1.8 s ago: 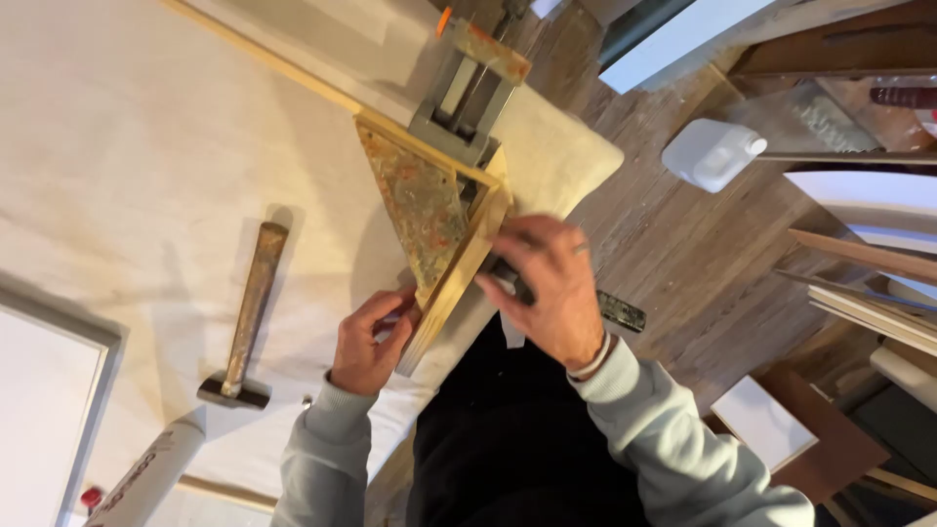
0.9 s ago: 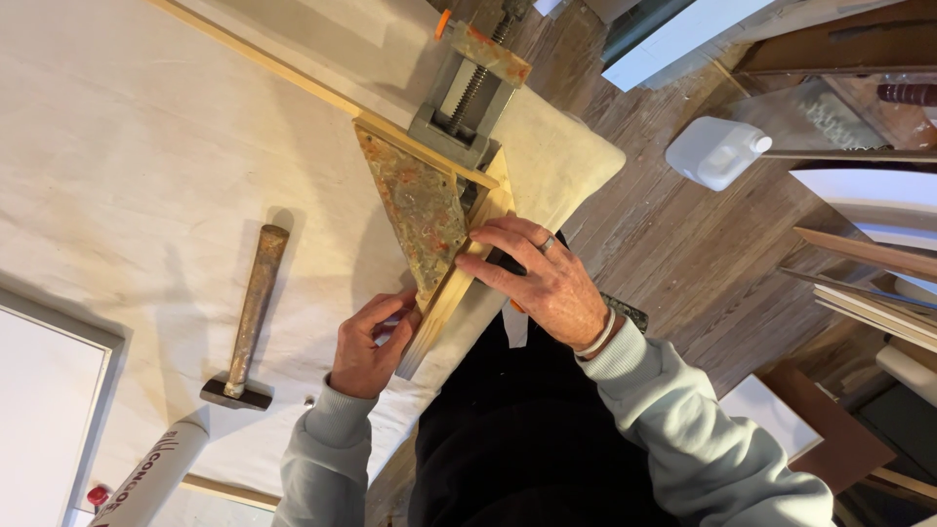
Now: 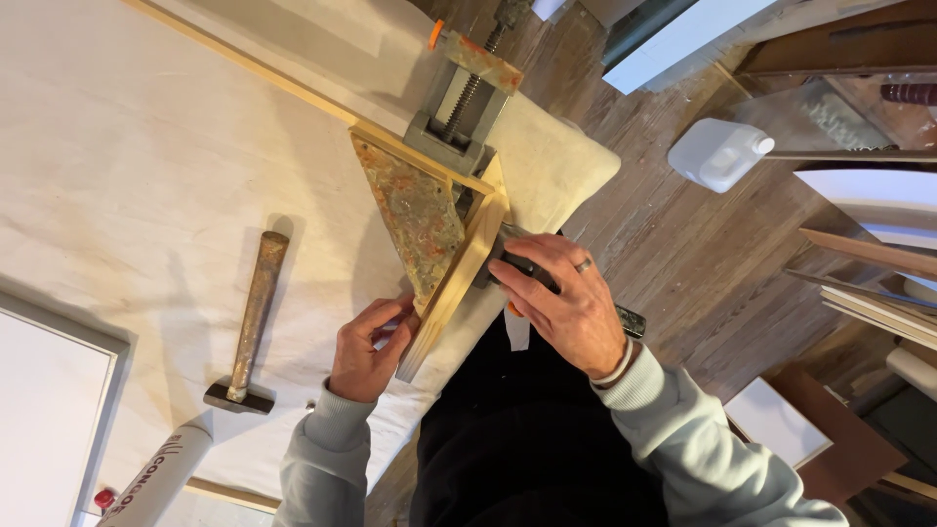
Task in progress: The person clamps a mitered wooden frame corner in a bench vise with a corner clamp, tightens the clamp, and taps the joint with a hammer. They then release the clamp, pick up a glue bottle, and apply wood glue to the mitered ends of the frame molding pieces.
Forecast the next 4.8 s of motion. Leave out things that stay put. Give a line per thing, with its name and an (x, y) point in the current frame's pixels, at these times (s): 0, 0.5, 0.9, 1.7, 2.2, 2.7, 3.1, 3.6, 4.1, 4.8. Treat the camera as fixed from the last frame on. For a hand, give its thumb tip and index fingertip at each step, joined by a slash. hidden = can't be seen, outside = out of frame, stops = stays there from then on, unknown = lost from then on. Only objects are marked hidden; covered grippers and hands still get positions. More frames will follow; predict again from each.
right hand: (512, 296)/(497, 266) (492, 277)/(477, 250) (489, 269)/(482, 246) (575, 295)/(577, 268) (588, 331)/(596, 292) (593, 329)/(607, 296) (595, 328)/(607, 296) (596, 328)/(607, 297) (603, 321)/(603, 297) (620, 304)/(590, 312)

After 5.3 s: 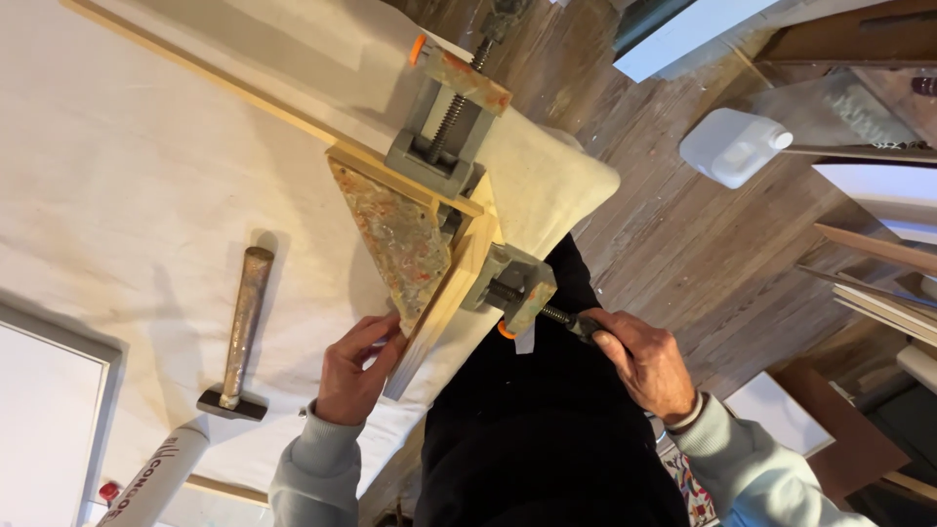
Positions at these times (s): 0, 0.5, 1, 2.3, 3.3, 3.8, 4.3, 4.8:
metal corner clamp: (426, 233) (423, 244) (427, 240) (439, 205) (424, 225) (546, 171) (545, 120) (515, 143)
thick wooden block: (442, 305) (442, 314) (442, 314) (519, 262) stops
left hand: (396, 343)/(400, 319) (400, 351)/(400, 328) (404, 350)/(403, 321) (482, 292)/(439, 246) (513, 320)/(464, 286) (702, 267)/(705, 266) (714, 232)/(710, 244) (671, 131)/(584, 134)
right hand: (596, 337)/(590, 314) (555, 284)/(555, 223) (503, 292)/(514, 195) (567, 309)/(602, 303) (597, 341)/(612, 306) outside (588, 149)/(602, 122) (582, 122)/(609, 106)

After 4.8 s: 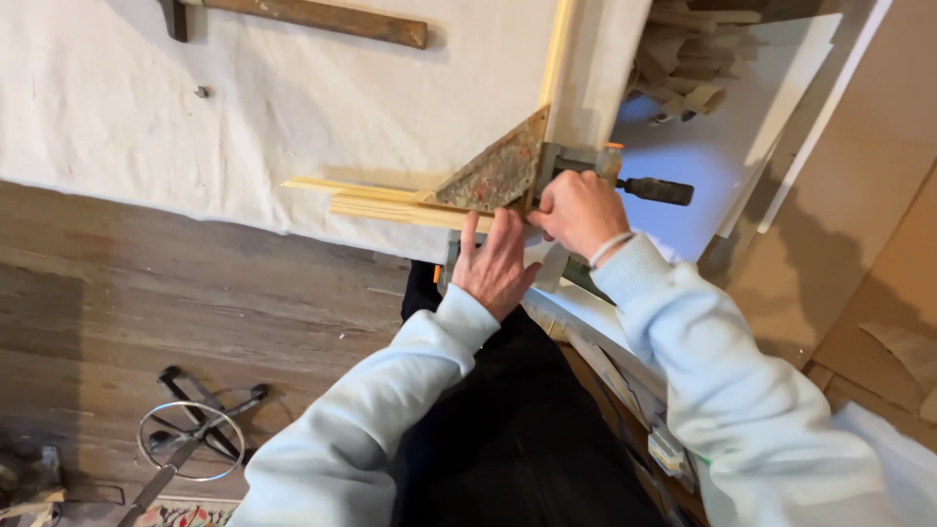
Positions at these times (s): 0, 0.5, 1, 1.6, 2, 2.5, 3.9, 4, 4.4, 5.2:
metal corner clamp: (509, 176) (509, 176) (509, 176) (509, 176) (517, 181) (507, 191) (384, 174) stops
small clump of metal nails: (202, 91) (202, 91) (202, 91) (202, 91) (202, 91) (202, 91) (212, 122) (213, 124) (181, 287) (211, 314)
left hand: (532, 270)/(515, 220) (531, 266)/(515, 234) (520, 264)/(513, 237) (479, 332)/(454, 324) (483, 329)/(467, 352) (485, 333)/(474, 348) (216, 120)/(224, 110) (224, 131)/(223, 124) (238, 297)/(246, 274) (246, 318)/(263, 306)
right hand: (530, 214)/(544, 225) (533, 226)/(547, 223) (547, 225)/(560, 236) (681, 195)/(700, 190) (629, 207)/(647, 201) (624, 223)/(634, 192) (406, 302)/(405, 303) (329, 292)/(321, 267) (210, 286)/(180, 265) (245, 301)/(219, 289)

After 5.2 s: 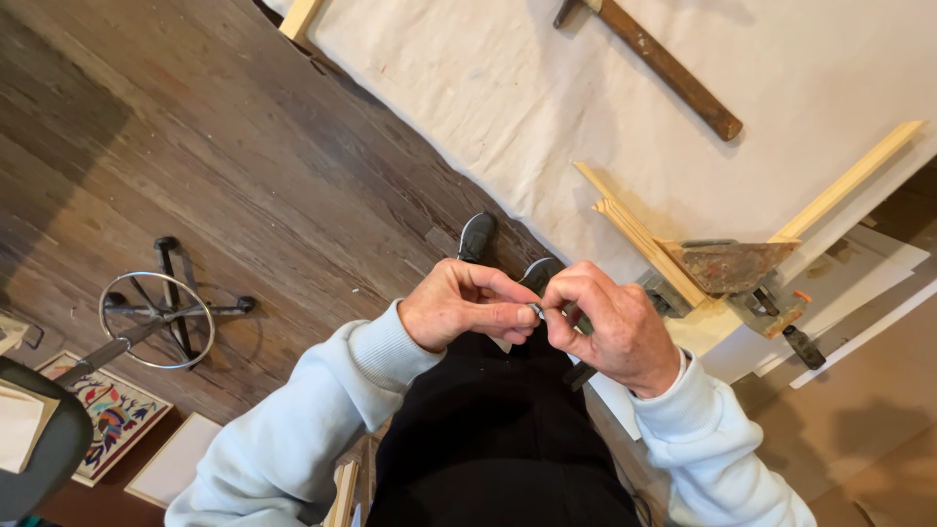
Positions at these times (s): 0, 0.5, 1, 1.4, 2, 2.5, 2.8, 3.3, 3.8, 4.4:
wooden-handled hammer: (653, 59) (653, 59) (653, 59) (653, 59) (653, 59) (653, 59) (653, 59) (653, 59) (636, 78) (797, 305)
small clump of metal nails: (534, 310) (519, 302) (509, 294) (520, 307) (538, 309) (495, 233) (509, 210) (533, 171) stops
single small metal nail: hidden hidden (536, 306) (555, 300) (582, 293) (604, 287) (609, 282) (586, 279) (613, 310) (641, 314)
left hand: (517, 313)/(528, 307) (506, 308)/(518, 295) (498, 303)/(510, 287) (510, 313)/(522, 296) (529, 315)/(539, 311) (523, 229)/(526, 214) (512, 178)/(522, 162) (575, 284)/(580, 275) (606, 319)/(610, 310) (654, 331)/(672, 326)
right hand: (546, 307)/(556, 293) (569, 313)/(573, 321) (559, 306)/(547, 302) (535, 313)/(534, 293) (546, 322)/(550, 310) (618, 292)/(608, 285) (620, 288)/(613, 281) (594, 289)/(590, 279) (653, 121)/(671, 89) (691, 345)/(711, 346)

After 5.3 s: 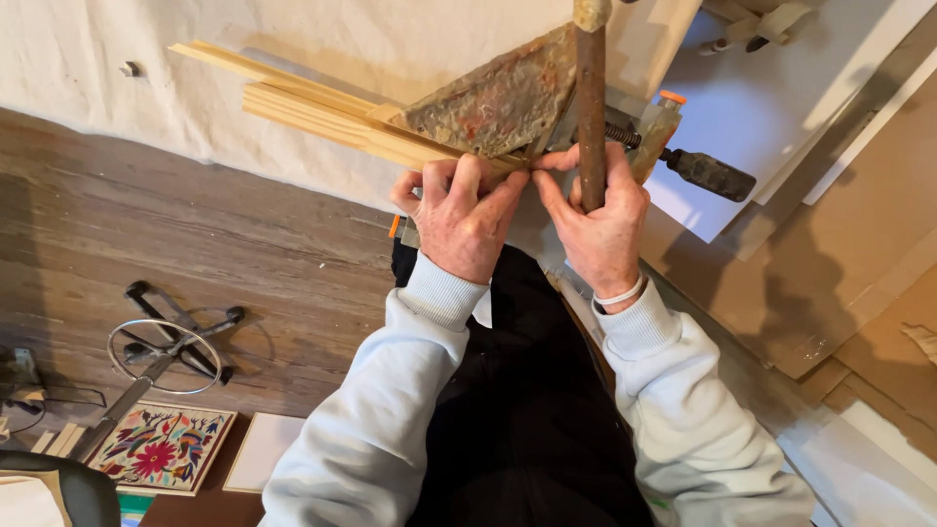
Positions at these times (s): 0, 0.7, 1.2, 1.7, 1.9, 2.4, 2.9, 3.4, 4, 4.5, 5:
wooden-handled hammer: (591, 81) (580, 94) (630, 272) (588, 267) (583, 264) (586, 262) (609, 266) (615, 261) (593, 237) (644, 252) (636, 265)
left hand: (514, 193)/(520, 175) (518, 187)/(516, 169) (519, 189)/(514, 180) (519, 190)/(514, 183) (521, 186)/(514, 183) (523, 188)/(513, 186) (521, 189)/(512, 134) (490, 179)/(488, 54) (487, 170)/(485, 58) (470, 156)/(481, 58) (466, 156)/(481, 58)
right hand: (540, 174)/(564, 164) (544, 174)/(561, 164) (620, 331)/(632, 302) (596, 334)/(607, 289) (592, 332)/(604, 288) (593, 332)/(606, 287) (610, 343)/(620, 301) (613, 349)/(623, 317) (596, 328)/(613, 300) (620, 343)/(630, 311) (607, 341)/(614, 311)

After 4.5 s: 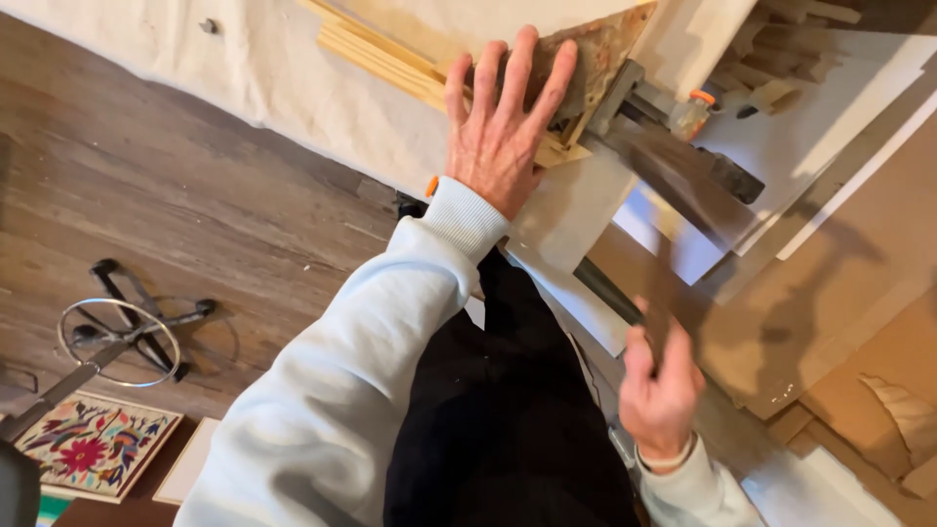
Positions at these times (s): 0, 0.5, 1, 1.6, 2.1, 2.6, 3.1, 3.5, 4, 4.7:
wooden-handled hammer: (665, 256) (652, 271) (649, 250) (705, 118) outside outside stops
metal corner clamp: (583, 91) (583, 91) (583, 91) (583, 91) (591, 99) (580, 121) (559, 103) (574, 115) (576, 95) (573, 92)
left hand: (523, 139)/(566, 37) (519, 139)/(565, 39) (520, 143)/(565, 37) (514, 140)/(548, 20) (500, 285)/(467, 245) (495, 274)/(470, 271) (474, 270)/(457, 274) (485, 285)/(466, 286) (429, 259)/(462, 279) (444, 274)/(455, 273)
right hand: (641, 332)/(653, 302) (627, 330)/(635, 305) (642, 328)/(656, 298) (743, 220)/(742, 179) outside (722, 205)/(724, 194) (715, 157)/(732, 167) (730, 188)/(730, 188) (771, 178)/(761, 187) (764, 183)/(760, 169)

